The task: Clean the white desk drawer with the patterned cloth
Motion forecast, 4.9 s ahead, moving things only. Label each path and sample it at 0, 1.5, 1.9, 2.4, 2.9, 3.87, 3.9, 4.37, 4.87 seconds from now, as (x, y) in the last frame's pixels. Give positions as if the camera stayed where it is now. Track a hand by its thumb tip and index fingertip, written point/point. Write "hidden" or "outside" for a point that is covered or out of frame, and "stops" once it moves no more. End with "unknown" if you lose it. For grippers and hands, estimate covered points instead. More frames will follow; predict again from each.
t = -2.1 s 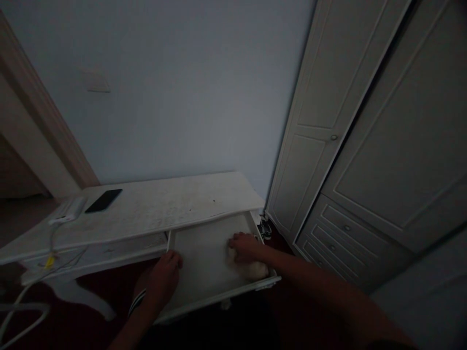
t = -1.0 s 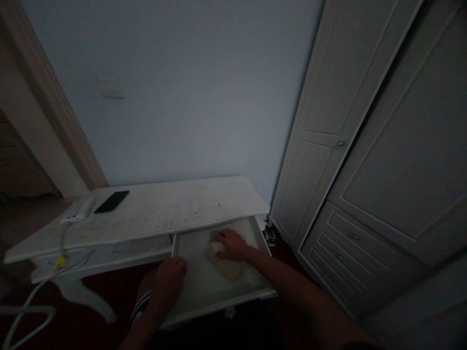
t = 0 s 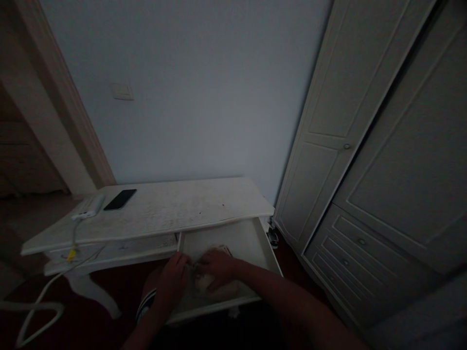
beige patterned cloth: (212, 275) (220, 249) (205, 248) (219, 274) (249, 255) (205, 259) (204, 267) (239, 273) (244, 247)
right hand: (206, 292)/(195, 274) (209, 238)/(215, 228) (185, 263)/(186, 247) (222, 296)/(207, 293) (245, 255)/(238, 240) (192, 283)/(186, 271) (195, 289)/(187, 278) (239, 294)/(225, 278) (240, 242)/(238, 232)

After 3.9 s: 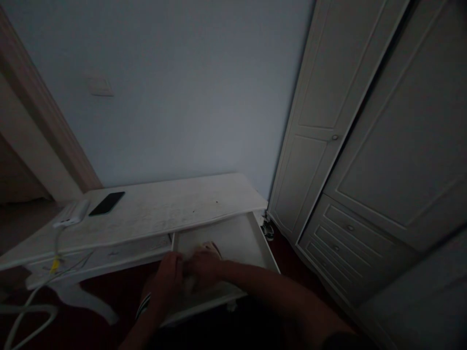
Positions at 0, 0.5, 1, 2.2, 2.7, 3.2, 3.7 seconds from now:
beige patterned cloth: (201, 264) (236, 268) (240, 242) (242, 253) (214, 238) (234, 268) (298, 262)
white desk drawer: (219, 264) (219, 264) (219, 264) (219, 264) (219, 264) (218, 265) (219, 254)
left hand: (179, 262)/(183, 263) (179, 260)/(182, 261) (180, 260)/(183, 261) (179, 261)/(184, 262) (180, 260)/(184, 260) (194, 317)/(192, 308) (193, 294)/(191, 288)
right hand: (192, 287)/(183, 278) (237, 288)/(223, 274) (235, 238)/(234, 228) (237, 253)/(232, 236) (200, 251)/(200, 236) (231, 274)/(220, 253) (297, 255)/(295, 234)

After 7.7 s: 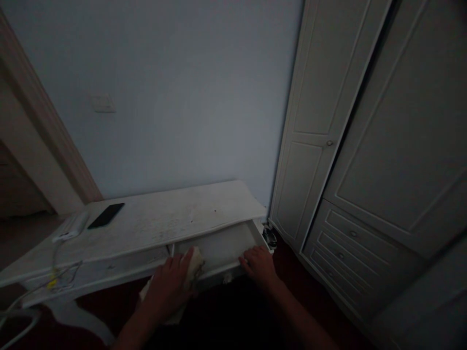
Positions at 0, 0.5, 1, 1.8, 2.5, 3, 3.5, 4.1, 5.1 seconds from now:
beige patterned cloth: (175, 284) (223, 275) (213, 277) (197, 281) (181, 290) (197, 283) (176, 282) (195, 281) (190, 283)
left hand: (191, 286)/(191, 249) (225, 270)/(225, 242) unknown

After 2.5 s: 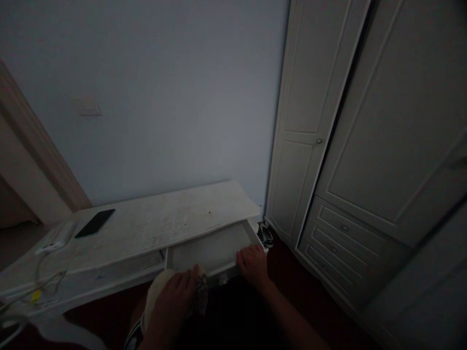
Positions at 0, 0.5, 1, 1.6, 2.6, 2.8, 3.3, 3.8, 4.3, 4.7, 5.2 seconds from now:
beige patterned cloth: (175, 295) (192, 286) (170, 287) (190, 284) (185, 287) (205, 280) (238, 264) (213, 277) (177, 291) (197, 280) (185, 286)
left hand: (181, 293)/(198, 269) (209, 282)/(213, 267) (181, 293)/(194, 270) (204, 282)/(213, 265) (199, 284)/(209, 267) (220, 275)/(224, 263) (256, 255)/(256, 249) (224, 277)/(232, 260) (189, 290)/(200, 271) (211, 284)/(219, 271) (200, 294)/(215, 260)
right hand: (239, 252)/(241, 260) (240, 251)/(242, 260) (240, 252)/(242, 260) (240, 251)/(241, 260) (240, 251)/(242, 260) (240, 251)/(241, 259) (264, 249)/(256, 243) (260, 247)/(258, 250) (232, 253)/(234, 254) (230, 252)/(235, 261) (230, 253)/(235, 261)

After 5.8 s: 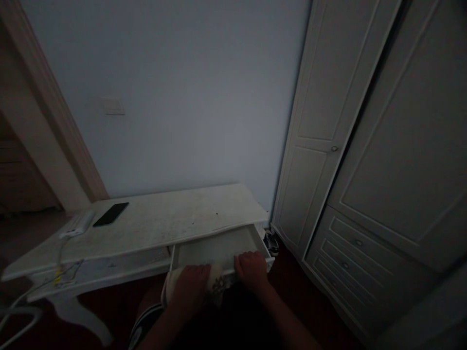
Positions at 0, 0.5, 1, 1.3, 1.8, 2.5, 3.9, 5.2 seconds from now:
beige patterned cloth: (193, 285) (187, 290) (192, 289) (201, 295) (200, 291) (198, 287) (203, 288) (176, 294)
left hand: (204, 287)/(209, 273) (195, 293)/(208, 274) (204, 286)/(209, 273) (211, 292)/(208, 280) (214, 277)/(206, 280) (209, 288)/(216, 266) (219, 262)/(207, 274) (170, 303)/(184, 288)

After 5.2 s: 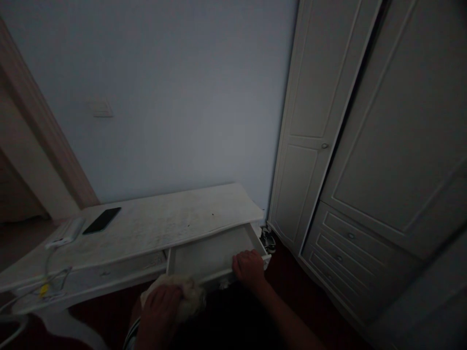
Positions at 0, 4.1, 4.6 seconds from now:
beige patterned cloth: (174, 297) (166, 271) (157, 310)
white desk drawer: (215, 257) (219, 278) (216, 279)
left hand: (168, 307)/(181, 291) (163, 258)/(160, 264) (156, 310)/(148, 317)
right hand: (234, 256)/(237, 265) (226, 320)/(239, 310) (226, 330)/(238, 312)

